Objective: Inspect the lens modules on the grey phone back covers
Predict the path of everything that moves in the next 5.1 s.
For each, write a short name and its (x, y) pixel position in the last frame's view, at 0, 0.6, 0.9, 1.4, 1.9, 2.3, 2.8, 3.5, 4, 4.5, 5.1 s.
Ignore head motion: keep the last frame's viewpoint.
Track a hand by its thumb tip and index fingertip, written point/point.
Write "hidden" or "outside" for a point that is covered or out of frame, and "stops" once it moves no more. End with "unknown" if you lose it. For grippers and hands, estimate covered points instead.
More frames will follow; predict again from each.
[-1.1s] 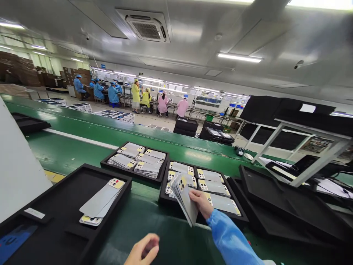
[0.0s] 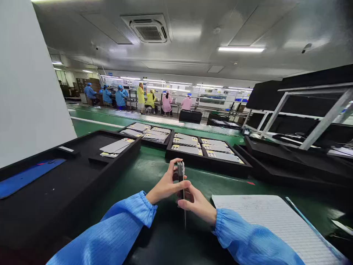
stack of grey phone back covers: (182, 190) (186, 194) (196, 187) (193, 193) (191, 200) (192, 200) (192, 203) (202, 200) (197, 196) (200, 202) (193, 199)
light grey phone back cover: hidden hidden (181, 192) (177, 176) stops
left hand: (190, 182)/(183, 161) (186, 187)/(182, 168) (179, 179)/(178, 166) (198, 209)/(194, 179) (188, 188)/(196, 192) (189, 189)/(196, 193) (193, 195)/(198, 196) (200, 211)/(203, 215) (199, 207)/(199, 209) (191, 205)/(190, 181) (187, 188)/(190, 184)
right hand: (178, 201)/(175, 183) (194, 213)/(179, 189) (196, 198)/(188, 186) (188, 211)/(184, 189) (197, 191)/(198, 197) (199, 191)/(194, 191) (198, 193)/(193, 194) (207, 198)/(204, 198) (199, 203)/(196, 197) (200, 200)/(199, 204) (195, 208)/(197, 208)

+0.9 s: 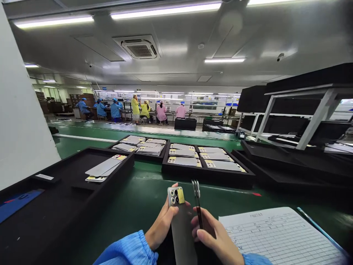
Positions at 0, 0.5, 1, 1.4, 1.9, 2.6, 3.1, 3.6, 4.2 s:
stack of grey phone back covers: (199, 212) (195, 224) (193, 231) (195, 231) (195, 236) (207, 230) (200, 224) (205, 231) (196, 229)
light grey phone back cover: (181, 223) (173, 205) stops
left hand: (177, 203)/(176, 185) (203, 251)/(194, 201) (188, 217)/(199, 217) (190, 218)/(199, 219) (195, 226)/(201, 223) (205, 248)/(210, 250) (204, 242)/(204, 241) (194, 236)/(190, 203) (187, 215)/(191, 208)
right hand: (199, 230)/(189, 210) (191, 254)/(184, 218) (200, 218)/(201, 224) (202, 217)/(196, 217) (201, 222)/(195, 222) (213, 229)/(208, 228) (204, 235)/(199, 228) (204, 230)/(203, 235) (200, 242)/(201, 241)

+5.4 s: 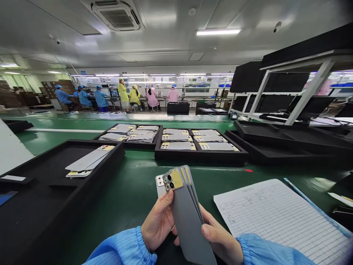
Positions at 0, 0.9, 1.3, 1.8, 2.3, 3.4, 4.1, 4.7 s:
stack of grey phone back covers: (188, 216) (183, 242) (186, 247) (189, 254) outside (192, 245) (188, 237) (195, 259)
grey phone back cover: hidden hidden hidden hidden hidden (200, 241) (216, 232) outside
left hand: (172, 189)/(187, 198) (180, 217)/(197, 199) (189, 224)/(202, 212) (196, 233)/(203, 217) (206, 245)/(219, 235) (185, 205)/(195, 204) (192, 216)/(198, 204) (204, 240)/(208, 215)
right hand: (204, 228)/(181, 205) (185, 233)/(177, 228) (193, 213)/(192, 200) (191, 221)/(191, 209) (194, 211)/(191, 221) (196, 203)/(197, 212) (205, 193)/(196, 195) (186, 217)/(186, 223)

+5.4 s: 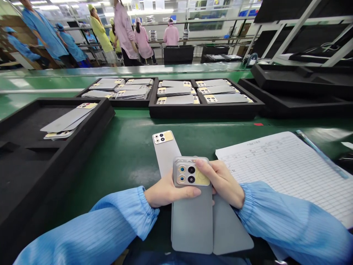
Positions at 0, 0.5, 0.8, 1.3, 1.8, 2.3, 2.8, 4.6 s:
stack of grey phone back covers: (192, 206) (191, 204) (191, 196) (180, 186) (181, 194) (186, 199) (185, 200) (184, 203)
grey phone back cover: hidden hidden hidden (208, 182) (217, 189) (223, 197) stops
left hand: (204, 193)/(215, 178) (202, 188)/(208, 168) (180, 158)/(197, 164) (177, 152)/(187, 150) (186, 165)/(191, 164) (191, 169)/(197, 163) (192, 175)/(197, 165) (169, 157)/(187, 162)
right hand: (195, 161)/(199, 185) (187, 173)/(187, 181) (189, 171)/(198, 184) (208, 148)/(207, 149) (204, 150)/(195, 151) (197, 164)/(193, 157) (197, 163)/(192, 158) (193, 170)/(197, 177)

